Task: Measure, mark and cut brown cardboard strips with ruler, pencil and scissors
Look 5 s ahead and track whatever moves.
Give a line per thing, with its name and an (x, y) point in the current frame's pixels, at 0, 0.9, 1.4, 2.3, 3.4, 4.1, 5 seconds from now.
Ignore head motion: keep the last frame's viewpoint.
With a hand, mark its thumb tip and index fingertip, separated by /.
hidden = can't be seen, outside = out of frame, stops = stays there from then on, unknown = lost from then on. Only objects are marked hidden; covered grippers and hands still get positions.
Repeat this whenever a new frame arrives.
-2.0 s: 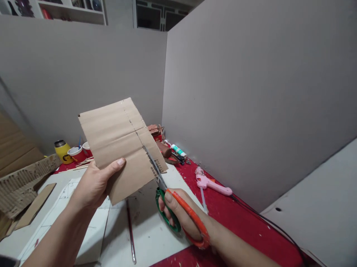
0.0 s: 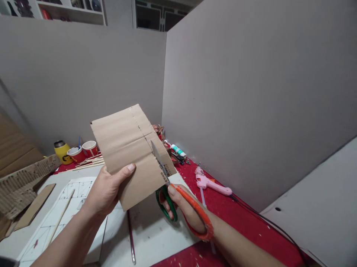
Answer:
marked brown cardboard piece: (133, 153) (133, 153) (134, 153) (134, 159) (136, 163) (137, 164) (137, 169)
orange and green scissors: (169, 185) (170, 186) (171, 186) (172, 187) (174, 188) (175, 189) (173, 189)
right hand: (167, 185)/(165, 206) (167, 186)/(166, 208) (167, 188)/(168, 210) (168, 189)/(169, 211) (172, 185)/(169, 210) (170, 187)/(170, 214) (170, 188)/(169, 215)

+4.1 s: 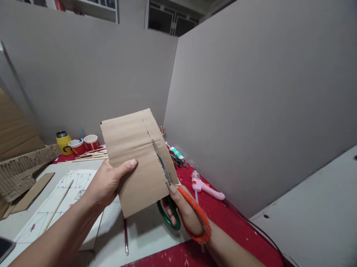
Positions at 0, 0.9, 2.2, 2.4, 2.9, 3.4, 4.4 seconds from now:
marked brown cardboard piece: (138, 159) (137, 165) (138, 166) (138, 167) (139, 166) (136, 163) (115, 149)
orange and green scissors: (172, 187) (169, 187) (169, 184) (169, 184) (167, 183) (164, 185) (153, 190)
left hand: (139, 160)/(136, 147) (135, 154)/(129, 144) (136, 155)/(133, 148) (136, 156)/(134, 151) (136, 156)/(135, 152) (128, 152)/(127, 150) (106, 145)/(105, 142)
right hand: (168, 184)/(165, 210) (167, 185)/(164, 211) (166, 180)/(162, 205) (166, 180)/(161, 204) (164, 180)/(162, 208) (163, 181)/(157, 205) (157, 196)/(164, 196)

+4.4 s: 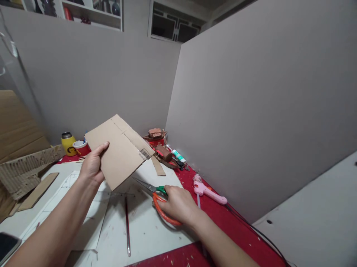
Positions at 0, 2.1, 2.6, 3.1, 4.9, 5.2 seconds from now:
marked brown cardboard piece: (118, 151) (126, 182) stops
brown painted cardboard boat model: (156, 135) hidden (105, 140) hidden (142, 128) hidden
left hand: (110, 146)/(109, 143) (115, 161)/(112, 159) unknown

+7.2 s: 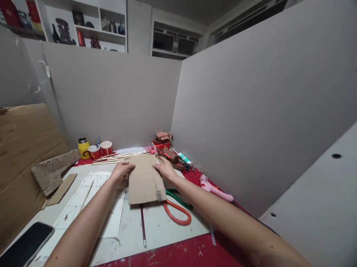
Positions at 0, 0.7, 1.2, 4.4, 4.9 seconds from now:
marked brown cardboard piece: (146, 179) (137, 161) hidden hidden (139, 177)
orange and green scissors: (166, 198) (162, 191) (174, 195) (186, 159) (181, 166)
left hand: (136, 163)/(135, 162) (131, 154)/(132, 154) unknown
right hand: (151, 162)/(152, 160) (176, 206)/(175, 199) (186, 213)/(188, 206) (182, 160)/(182, 159) unknown

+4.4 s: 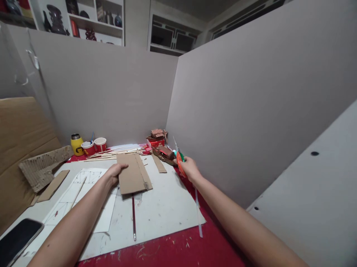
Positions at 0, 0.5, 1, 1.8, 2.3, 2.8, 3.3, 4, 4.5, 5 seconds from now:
marked brown cardboard piece: hidden (133, 173) (138, 173) (151, 171) (141, 155) (132, 144) (141, 157) (145, 158) (149, 161) (150, 162)
orange and green scissors: (179, 156) (174, 162) (167, 171) (189, 166) (193, 170) (172, 180) (166, 172) hidden hidden (175, 169)

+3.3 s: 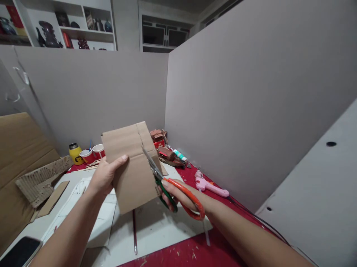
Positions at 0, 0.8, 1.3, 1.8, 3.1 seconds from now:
marked brown cardboard piece: (132, 165) (136, 165) (141, 168) (143, 169) (146, 173)
orange and green scissors: (160, 178) hidden hidden (169, 175) (171, 176)
left hand: (128, 155)/(124, 150) (134, 158)/(128, 148) (139, 160)/(134, 151) stops

